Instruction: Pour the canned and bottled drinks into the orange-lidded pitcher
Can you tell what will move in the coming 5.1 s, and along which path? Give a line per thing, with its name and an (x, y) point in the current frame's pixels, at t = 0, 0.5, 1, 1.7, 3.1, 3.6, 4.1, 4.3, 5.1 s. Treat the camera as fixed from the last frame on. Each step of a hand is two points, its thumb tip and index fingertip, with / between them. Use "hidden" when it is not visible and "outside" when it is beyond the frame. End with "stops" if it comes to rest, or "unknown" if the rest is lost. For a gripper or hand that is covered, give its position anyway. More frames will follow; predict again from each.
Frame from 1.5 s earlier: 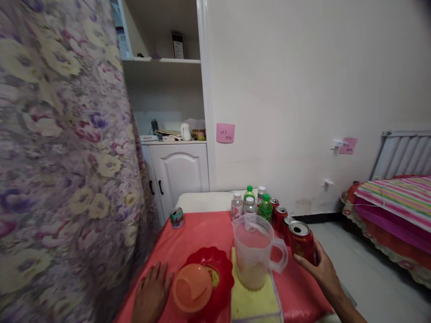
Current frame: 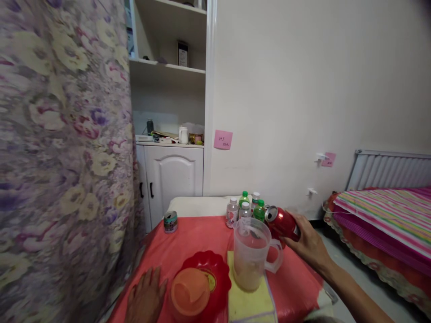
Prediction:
red drink can: (283, 223) (280, 221) (278, 220) (276, 219) (271, 212) (270, 210) stops
left hand: (161, 284)/(157, 269) (153, 290)/(161, 274) (153, 289)/(162, 274) (155, 287)/(162, 273) stops
right hand: (284, 235)/(285, 213) (287, 233)/(282, 211) (285, 231)/(280, 210) (283, 229)/(277, 209) (280, 220)/(271, 200) (279, 219)/(270, 198) stops

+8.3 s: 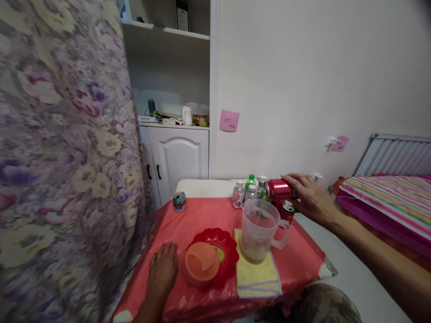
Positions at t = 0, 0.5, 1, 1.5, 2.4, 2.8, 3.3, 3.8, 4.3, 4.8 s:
red drink can: (280, 189) (281, 187) (280, 186) (280, 187) (274, 193) (269, 200) (268, 205) (273, 200) (274, 203) (281, 198)
left hand: (171, 256)/(174, 246) (171, 255)/(174, 246) (171, 256)/(174, 246) (171, 256)/(175, 245) (173, 255)/(176, 245) (173, 253)/(175, 245) (172, 254)/(177, 251) (171, 264)/(177, 252) (170, 264)/(176, 251) (170, 264)/(176, 256)
right hand: (293, 193)/(281, 177) (293, 190)/(282, 176) (292, 188)/(282, 175) (292, 187)/(281, 175) (288, 190)/(271, 181) (280, 196)/(264, 190) (277, 204)/(260, 194) (284, 199)/(268, 191) (284, 201)/(270, 192) (289, 204)/(280, 187)

